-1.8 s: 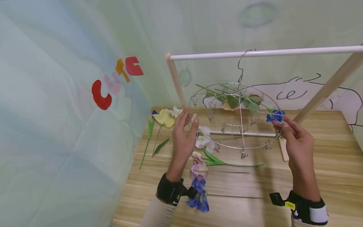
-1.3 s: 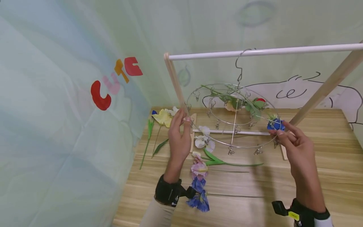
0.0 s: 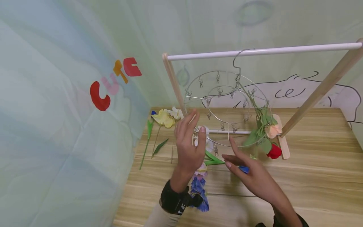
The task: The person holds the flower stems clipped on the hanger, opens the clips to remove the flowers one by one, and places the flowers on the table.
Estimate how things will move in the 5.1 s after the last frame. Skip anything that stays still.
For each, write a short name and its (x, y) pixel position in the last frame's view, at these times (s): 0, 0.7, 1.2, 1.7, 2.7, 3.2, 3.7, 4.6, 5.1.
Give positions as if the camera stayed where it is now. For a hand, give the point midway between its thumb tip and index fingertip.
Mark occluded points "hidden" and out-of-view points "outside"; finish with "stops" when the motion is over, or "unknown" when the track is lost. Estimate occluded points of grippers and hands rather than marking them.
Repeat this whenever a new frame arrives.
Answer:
round metal clip hanger: (228, 107) (234, 102) (234, 102) (236, 102) (234, 102) (235, 102) (232, 103) stops
blue rose: (245, 168) (245, 168) (219, 148) (218, 149) (219, 148) (218, 148) (217, 149) (214, 148) (213, 149)
left hand: (195, 120) (190, 127) (197, 140) (202, 148) (203, 149) (203, 149) (202, 149) (203, 151) (204, 153)
right hand: (221, 150) (260, 142) (268, 133) (262, 134) (261, 137) (238, 146) (220, 151) (213, 146) (212, 146)

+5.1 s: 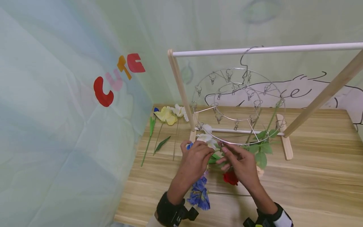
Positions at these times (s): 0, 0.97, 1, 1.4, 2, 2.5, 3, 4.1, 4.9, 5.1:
blue rose: (217, 148) (216, 150) (215, 150) (213, 154) (207, 157) (194, 160) (190, 163) (175, 166) (190, 170) (194, 170)
left hand: (207, 151) (205, 155) (205, 155) (201, 156) (191, 160) (179, 163) (174, 167) (154, 171) (173, 173) (177, 173)
right hand: (215, 145) (218, 147) (218, 147) (216, 147) (218, 147) (219, 147) (225, 149) (208, 167) (205, 173) (204, 171)

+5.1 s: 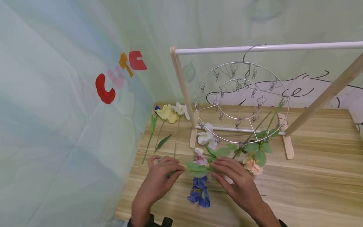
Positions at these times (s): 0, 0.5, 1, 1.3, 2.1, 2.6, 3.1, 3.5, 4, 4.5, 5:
blue rose: (195, 168) (202, 171) (208, 171) (209, 169) (223, 157) (257, 136) (304, 128) (330, 128) (357, 130) (354, 125) (334, 122)
left hand: (178, 171) (186, 171) (188, 167) (184, 160) (178, 156) (179, 157) stops
right hand: (206, 169) (205, 171) (211, 171) (218, 171) (244, 164) (270, 154) (302, 148) (318, 148) (340, 147) (337, 142) (324, 135)

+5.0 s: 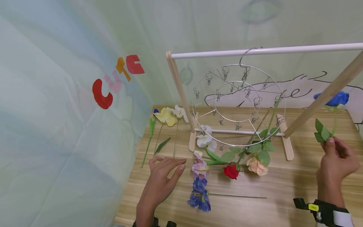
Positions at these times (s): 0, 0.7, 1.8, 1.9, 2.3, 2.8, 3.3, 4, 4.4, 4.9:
blue rose: (333, 122) (310, 123) (293, 122) (293, 122) (293, 123) (292, 123) (293, 124) (295, 131) stops
left hand: (179, 163) (179, 164) (178, 164) (178, 164) (178, 165) (178, 165) (179, 165) (184, 165) (186, 164) (187, 164)
right hand: (323, 136) (304, 132) (289, 135) (289, 135) (288, 134) (289, 135) (289, 135) (295, 133) (287, 131) (268, 140)

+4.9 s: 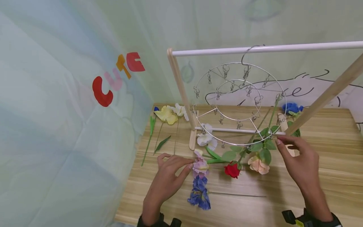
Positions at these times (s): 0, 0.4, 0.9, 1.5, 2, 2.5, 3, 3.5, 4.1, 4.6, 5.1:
red rose: (243, 153) (243, 153) (243, 153) (243, 153) (243, 153) (243, 153) (227, 154) stops
left hand: (188, 163) (190, 161) (197, 160) (213, 162) (219, 162) (220, 159) (219, 156) stops
right hand: (269, 139) (252, 144) (243, 148) (238, 149) (233, 151) (229, 152) (224, 152) (221, 153) (221, 153) (221, 151) (218, 151)

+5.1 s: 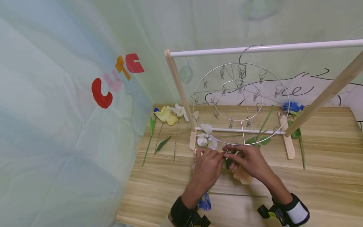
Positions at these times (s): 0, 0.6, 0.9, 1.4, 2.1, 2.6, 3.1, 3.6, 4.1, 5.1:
red rose: (226, 156) (225, 156) (224, 156) (224, 157) (221, 158) (218, 161) (217, 165) (218, 167) (221, 170) (228, 174)
left hand: (217, 156) (216, 157) (214, 157) (212, 158) (206, 161) (201, 164) (199, 166) (201, 167) (205, 169) (216, 173)
right hand: (217, 151) (218, 154) (219, 153) (221, 150) (223, 147) (224, 147) (224, 153) (224, 163) (217, 168) (221, 174)

